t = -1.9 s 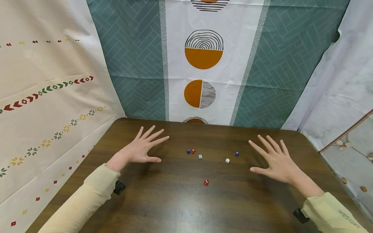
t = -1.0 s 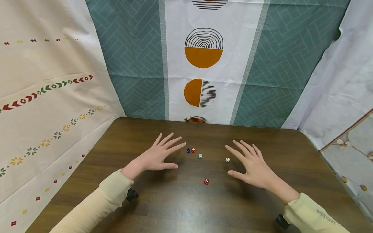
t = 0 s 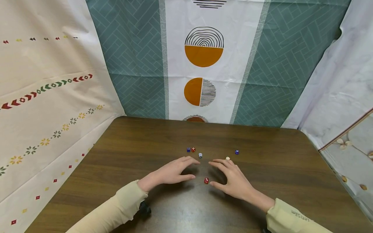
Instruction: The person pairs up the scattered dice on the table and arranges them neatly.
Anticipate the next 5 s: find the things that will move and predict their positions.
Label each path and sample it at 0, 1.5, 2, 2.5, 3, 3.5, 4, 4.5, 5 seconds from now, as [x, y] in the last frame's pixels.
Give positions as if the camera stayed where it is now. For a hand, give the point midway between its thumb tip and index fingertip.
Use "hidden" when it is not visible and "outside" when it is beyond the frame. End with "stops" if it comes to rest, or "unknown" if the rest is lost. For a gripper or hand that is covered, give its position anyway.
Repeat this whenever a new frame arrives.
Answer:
left hand: [196, 171] [203, 180] [206, 179] [208, 179] [208, 179] [209, 179] [202, 163] [194, 148] [193, 151]
right hand: [208, 174] [205, 182] [208, 180] stops

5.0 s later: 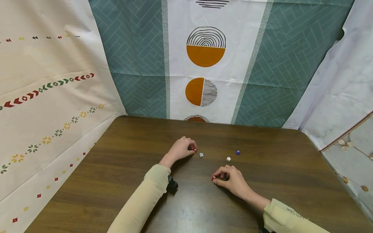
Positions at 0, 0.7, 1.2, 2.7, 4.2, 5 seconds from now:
red die: [195, 150] [198, 163] [202, 171] [207, 177] [210, 178] [210, 178]
left hand: [194, 151] [198, 165] [201, 174] [205, 178] stops

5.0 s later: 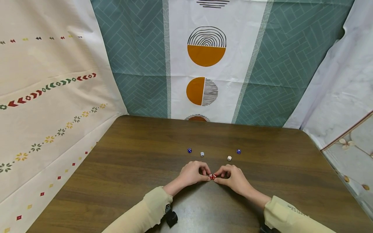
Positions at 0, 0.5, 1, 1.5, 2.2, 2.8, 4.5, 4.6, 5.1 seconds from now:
white die with blue pips: [202, 154] [202, 154] [202, 154] [202, 154] [203, 155] [207, 164] [210, 167] stops
left hand: [208, 177] [208, 177] [207, 175] [200, 155] [202, 156] [206, 165] [208, 168] stops

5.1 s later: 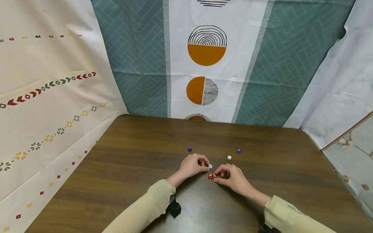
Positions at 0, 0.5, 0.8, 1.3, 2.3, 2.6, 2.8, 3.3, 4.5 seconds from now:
white die with dark pips: [229, 158] [229, 158] [229, 158] [229, 158] [228, 158] [226, 159] [224, 161] [217, 165] [214, 167]
right hand: [213, 178] [212, 178] [212, 178] [226, 158] [227, 160] [225, 161] [222, 163] [216, 166] [212, 169]

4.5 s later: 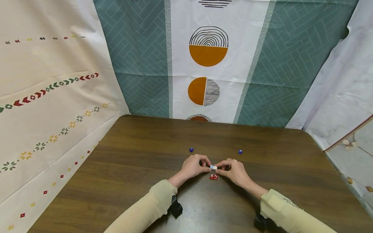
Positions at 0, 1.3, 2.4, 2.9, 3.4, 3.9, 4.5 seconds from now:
left hand: [210, 168] [210, 169] [210, 169] [210, 169] [210, 169] [210, 169] [195, 149]

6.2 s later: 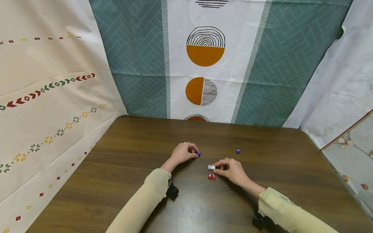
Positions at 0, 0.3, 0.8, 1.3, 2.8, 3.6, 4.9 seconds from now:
blue die: [199, 154] [203, 156] [208, 158] stops
left hand: [197, 155] [200, 156] [206, 158] stops
right hand: [212, 170] [212, 170] [212, 170] [212, 170] [212, 170] [234, 145] [236, 152]

